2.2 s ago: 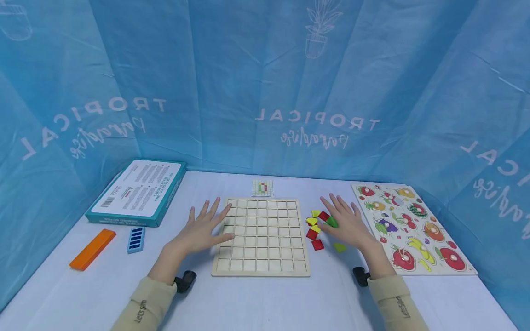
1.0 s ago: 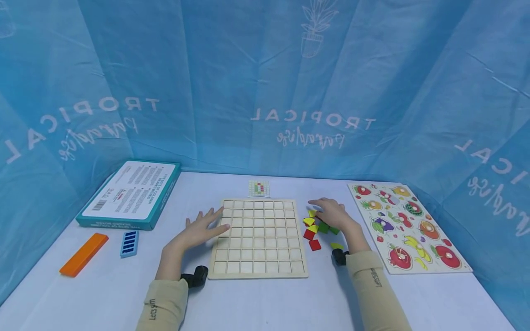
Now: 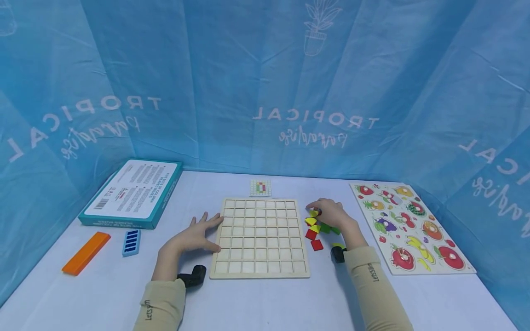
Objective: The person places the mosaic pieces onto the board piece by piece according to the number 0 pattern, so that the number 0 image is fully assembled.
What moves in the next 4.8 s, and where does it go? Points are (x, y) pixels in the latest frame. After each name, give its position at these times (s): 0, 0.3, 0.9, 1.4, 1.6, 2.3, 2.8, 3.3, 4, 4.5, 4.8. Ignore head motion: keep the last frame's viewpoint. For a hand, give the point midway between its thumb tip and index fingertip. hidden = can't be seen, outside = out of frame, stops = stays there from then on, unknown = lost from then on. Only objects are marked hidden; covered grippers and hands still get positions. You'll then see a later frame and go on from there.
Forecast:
yellow mosaic tile: (314, 213) (313, 214) (313, 214) (309, 206) (305, 204) (295, 208) (287, 207) (278, 206) (266, 206) (258, 208) (254, 208)
right hand: (304, 214) (304, 215) (306, 215) (300, 206) (297, 203) (287, 201) (281, 202) (271, 202) (260, 203) (253, 205) (250, 205)

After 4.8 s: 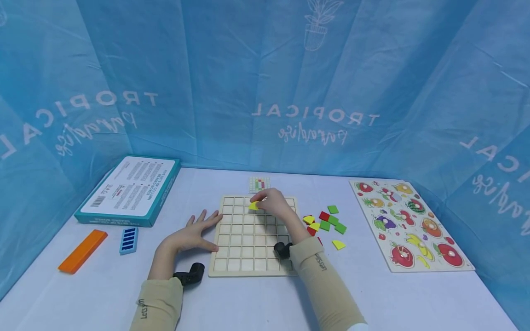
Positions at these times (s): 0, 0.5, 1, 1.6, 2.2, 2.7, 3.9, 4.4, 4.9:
right hand: (249, 203) (246, 204) (245, 207) (246, 207) (246, 204) (260, 203) (284, 203) (293, 206) (299, 213)

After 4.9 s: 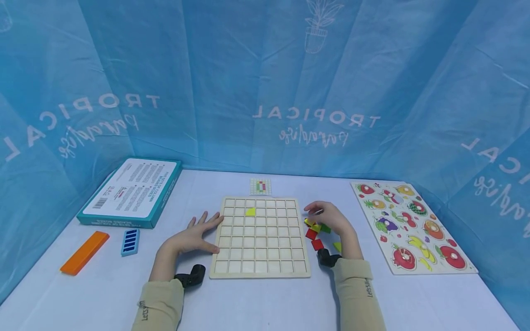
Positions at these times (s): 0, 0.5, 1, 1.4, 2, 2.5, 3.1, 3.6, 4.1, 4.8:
yellow mosaic tile: (309, 222) (311, 219) (315, 218) (312, 208) (307, 207) (299, 205) (284, 203) (275, 204) (272, 210) (271, 212)
right hand: (300, 215) (300, 219) (305, 214) (303, 206) (300, 204) (293, 202) (279, 201) (270, 203) (267, 206) (266, 211)

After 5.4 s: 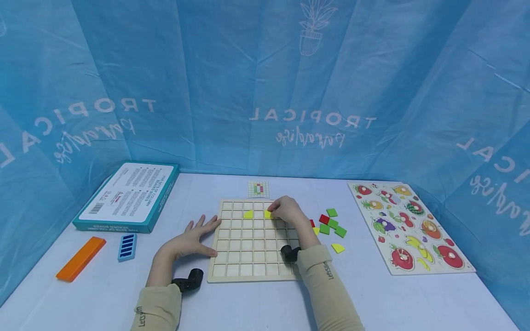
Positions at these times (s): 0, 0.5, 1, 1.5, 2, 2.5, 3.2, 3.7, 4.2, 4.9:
red square mosaic tile: (312, 222) (312, 222) (312, 222) (312, 222) (312, 222) (308, 223) (312, 222) (307, 215) (300, 212) (292, 211)
right hand: (265, 213) (268, 209) (281, 209) (290, 211) (299, 216) (302, 221) (302, 221) (301, 212) (296, 210) (287, 208)

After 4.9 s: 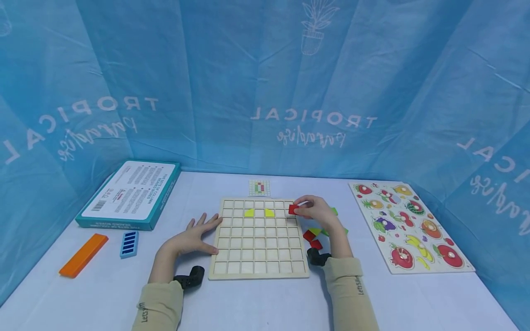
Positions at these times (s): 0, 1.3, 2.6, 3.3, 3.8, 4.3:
red square mosaic tile: (293, 210) (261, 210) stops
right hand: (288, 207) (256, 207) (258, 211) (268, 206) (282, 206) (296, 208)

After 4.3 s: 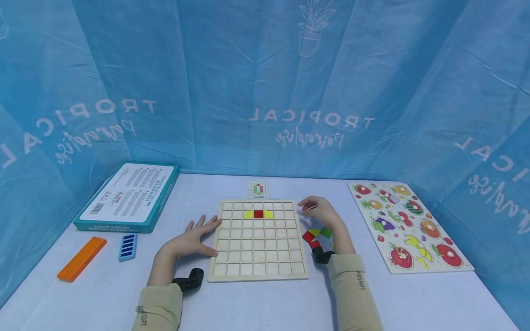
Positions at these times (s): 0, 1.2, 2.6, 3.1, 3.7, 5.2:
red square mosaic tile: hidden (323, 216) (308, 204) (293, 204) (280, 208) (270, 223)
right hand: (295, 209) (315, 214) (300, 198) (286, 201) (274, 205) (269, 219)

